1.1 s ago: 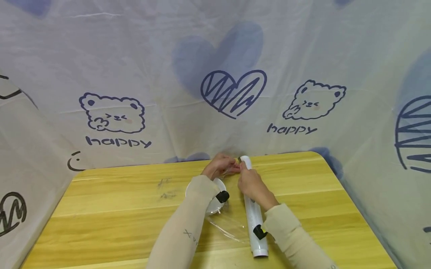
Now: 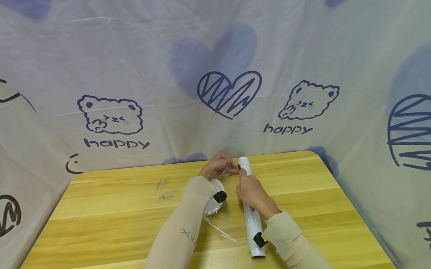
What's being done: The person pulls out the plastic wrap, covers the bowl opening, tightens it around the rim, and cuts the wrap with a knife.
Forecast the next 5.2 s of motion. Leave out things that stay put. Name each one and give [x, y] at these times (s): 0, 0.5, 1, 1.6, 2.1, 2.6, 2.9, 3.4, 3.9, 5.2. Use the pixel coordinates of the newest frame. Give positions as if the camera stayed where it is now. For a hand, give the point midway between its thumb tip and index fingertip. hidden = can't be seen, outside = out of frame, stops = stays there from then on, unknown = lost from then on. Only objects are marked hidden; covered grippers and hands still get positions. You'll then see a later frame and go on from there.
pink utility knife: [242, 179] [242, 182] [242, 183] [242, 188] [242, 193] [242, 197] [242, 202] [243, 207] [243, 215] [246, 234]
right hand: [238, 175] [238, 177] [238, 180] [239, 186] [239, 190] [239, 195] [239, 200] [239, 204] [240, 211] [242, 232]

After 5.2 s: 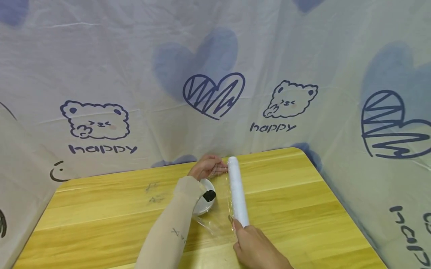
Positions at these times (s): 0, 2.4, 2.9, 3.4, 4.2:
pink utility knife: [236, 230] [250, 263] [264, 231] [261, 201] [259, 182]
clear sheet of plastic wrap: [211, 204] [211, 204] [208, 200] [203, 198] [199, 198]
left hand: [222, 161] [220, 161] [215, 161] [203, 164] [187, 188]
right hand: [232, 228] [244, 254] [260, 231] [259, 202] [254, 178]

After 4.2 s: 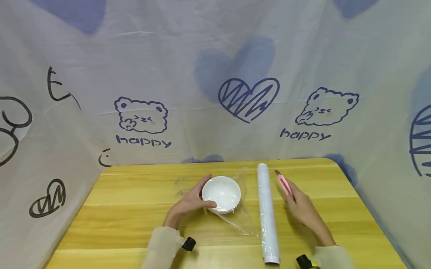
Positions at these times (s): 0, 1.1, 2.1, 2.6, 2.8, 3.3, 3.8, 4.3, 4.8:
pink utility knife: [286, 188] [296, 194] [301, 201] [305, 195] [304, 194] [308, 200] stops
left hand: [213, 185] [211, 192] [208, 192] stops
right hand: [281, 183] [291, 185] [296, 191] [302, 190] [295, 189] [237, 224] [239, 224] [236, 228] [228, 221]

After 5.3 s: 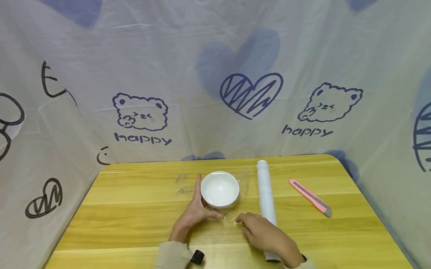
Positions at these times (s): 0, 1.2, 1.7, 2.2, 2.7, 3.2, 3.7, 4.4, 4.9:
roll of plastic wrap: [267, 208] [287, 211] stops
right hand: [236, 221] [244, 185] [243, 187] [239, 191] [238, 187] [241, 186] [234, 187] [237, 192] [232, 200]

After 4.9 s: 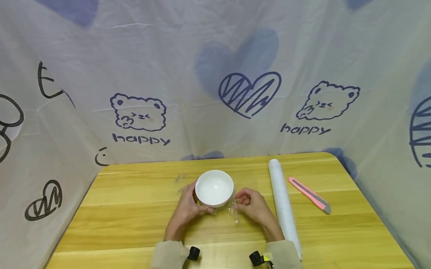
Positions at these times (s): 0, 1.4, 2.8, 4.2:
left hand: [207, 190] [199, 187] [198, 183] unknown
right hand: [232, 199] [233, 187] [232, 188] unknown

